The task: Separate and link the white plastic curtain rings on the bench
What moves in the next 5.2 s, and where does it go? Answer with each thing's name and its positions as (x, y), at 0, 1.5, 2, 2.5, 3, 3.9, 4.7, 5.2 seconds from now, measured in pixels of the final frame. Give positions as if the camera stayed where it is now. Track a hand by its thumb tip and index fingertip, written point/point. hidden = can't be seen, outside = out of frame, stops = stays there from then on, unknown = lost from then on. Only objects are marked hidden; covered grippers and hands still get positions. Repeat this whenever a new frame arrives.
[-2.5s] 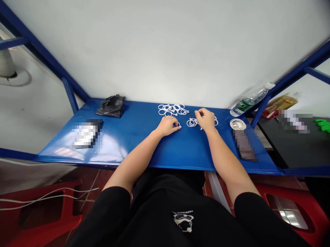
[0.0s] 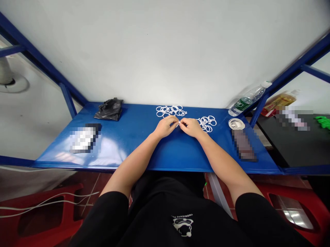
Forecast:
white plastic curtain ring: hidden (169, 118) (182, 119) (179, 123) (179, 122) (180, 126) (181, 125) hidden
left hand: (177, 123)/(179, 123) (166, 117)/(166, 116) (180, 124)/(181, 125) (179, 126)/(180, 125) (177, 123)/(179, 124) (175, 122)/(176, 123) (171, 120)/(173, 115) (174, 119)/(177, 116)
right hand: (180, 124)/(180, 126) (178, 125)/(177, 125) (181, 119)/(184, 125) (182, 120)/(181, 123) (179, 122)/(180, 126) (182, 123)/(185, 127) (185, 120)/(188, 126) (183, 121)/(185, 123)

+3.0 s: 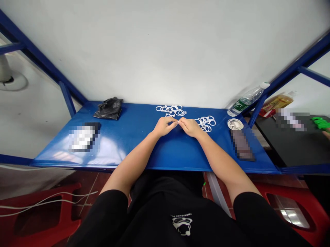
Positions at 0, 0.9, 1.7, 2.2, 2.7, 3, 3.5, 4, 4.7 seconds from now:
white plastic curtain ring: hidden hidden (170, 115) (174, 117) (179, 119) (178, 121) (178, 123) (178, 122) (183, 125)
left hand: (177, 122)/(178, 124) (175, 122)/(175, 123) (171, 120)/(173, 114) (174, 119)/(177, 116) (177, 121)/(178, 114) (177, 123)/(179, 120) (178, 123)/(181, 122) (178, 122)/(180, 122) (181, 129)/(178, 117)
right hand: (178, 122)/(179, 126) (181, 122)/(184, 127) (184, 120)/(188, 126) (182, 121)/(184, 123) (180, 121)/(178, 121) (179, 121)/(178, 123) (179, 121)/(178, 124) (179, 121)/(178, 124) (183, 119)/(183, 121)

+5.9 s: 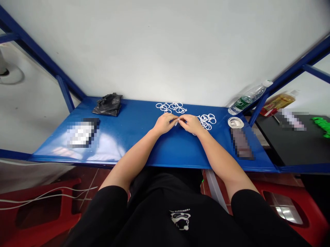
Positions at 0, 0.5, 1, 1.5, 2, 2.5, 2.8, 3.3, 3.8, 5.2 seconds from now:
white plastic curtain ring: (177, 122) (177, 123) (177, 123) (177, 121) (187, 122) hidden hidden hidden hidden hidden
white plastic curtain ring: hidden hidden hidden (168, 111) (167, 111) (169, 113) (177, 118) (177, 121) (177, 123) (183, 123)
left hand: (178, 120)/(179, 119) (178, 121)/(177, 121) (178, 120)/(177, 122) (178, 120)/(178, 120) (171, 119)/(172, 115) (170, 114)/(172, 113) (176, 118)/(178, 117) (178, 120)/(178, 120) (178, 121)/(178, 122) (168, 117)/(169, 117)
right hand: (179, 121)/(178, 122) (180, 121)/(178, 121) (180, 121)/(178, 123) (180, 120)/(178, 121) (190, 118)/(190, 119) (188, 118)/(188, 120) (179, 121)/(177, 120) (180, 120)/(178, 121) (180, 121)/(179, 124) (186, 120)/(185, 121)

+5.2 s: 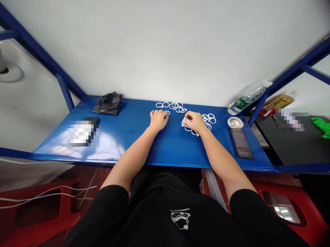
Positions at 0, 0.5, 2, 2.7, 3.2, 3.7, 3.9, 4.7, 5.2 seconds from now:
white plastic curtain ring: (184, 122) (184, 132) stops
white plastic curtain ring: (167, 114) (168, 115) (179, 118) (178, 118) (183, 126) (180, 128) stops
white plastic curtain ring: hidden hidden hidden hidden hidden hidden (184, 115) (180, 116) (175, 120)
left hand: (168, 116)/(169, 116) (171, 114)/(171, 114) (177, 120)/(178, 120) (176, 119)/(177, 119) (180, 125)/(182, 125) (179, 124)/(179, 124) (178, 124)/(179, 124) (178, 123)/(178, 123) (175, 119)/(175, 117)
right hand: (186, 119)/(185, 120) (185, 119)/(188, 121) (180, 120)/(178, 121) (182, 115)/(179, 114) (180, 118)/(179, 111) (184, 115)/(184, 116) (184, 115)/(184, 111) (181, 120)/(181, 117) (180, 122)/(177, 120)

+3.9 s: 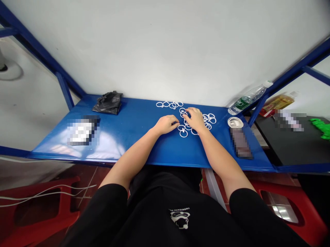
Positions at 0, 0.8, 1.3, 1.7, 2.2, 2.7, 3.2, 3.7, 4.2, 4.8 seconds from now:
white plastic curtain ring: (183, 111) (180, 112) (180, 112) (180, 112) (183, 115) (179, 116) (178, 117) (178, 119) stops
white plastic curtain ring: (184, 115) (180, 116) (175, 120) (175, 119) (170, 116) hidden hidden hidden hidden hidden
left hand: (178, 124)/(179, 124) (178, 123)/(178, 123) (175, 119)/(175, 117) (175, 121)/(175, 119) (173, 119)/(171, 116) (176, 118)/(177, 117) (177, 117)/(177, 117) stops
right hand: (184, 114)/(184, 111) (181, 119)/(180, 116) (180, 121)/(177, 120) (180, 122)/(176, 118) (183, 116)/(178, 115) (178, 118)/(176, 116) (178, 118)/(175, 116) (179, 117)/(175, 116) (179, 118)/(177, 119) (179, 119)/(178, 121)

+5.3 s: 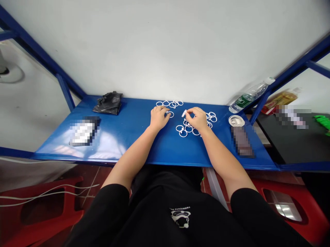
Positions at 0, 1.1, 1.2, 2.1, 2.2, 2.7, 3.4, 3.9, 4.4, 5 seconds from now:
white plastic curtain ring: (184, 113) (182, 121) (182, 121) hidden hidden hidden hidden hidden hidden hidden
white plastic curtain ring: (170, 115) (172, 116) (173, 117) (179, 117) (178, 117) (179, 118) (179, 119) (179, 118) (182, 121) (182, 121)
left hand: (170, 113)/(170, 111) (168, 117)/(170, 114) (169, 116)/(171, 116) (179, 116)/(178, 115) (179, 116)/(178, 115) (178, 117)/(180, 116) (178, 117)/(178, 118) (178, 117)/(178, 116) (178, 119)/(180, 119) (179, 120)/(179, 120)
right hand: (186, 112)/(185, 115) (184, 117)/(179, 117) (183, 117)/(179, 117) (181, 116)/(177, 116) (181, 116)/(177, 116) (181, 115)/(177, 116) (181, 116)/(178, 118) (180, 116)/(176, 116) (183, 107)/(180, 103) (176, 109)/(174, 104)

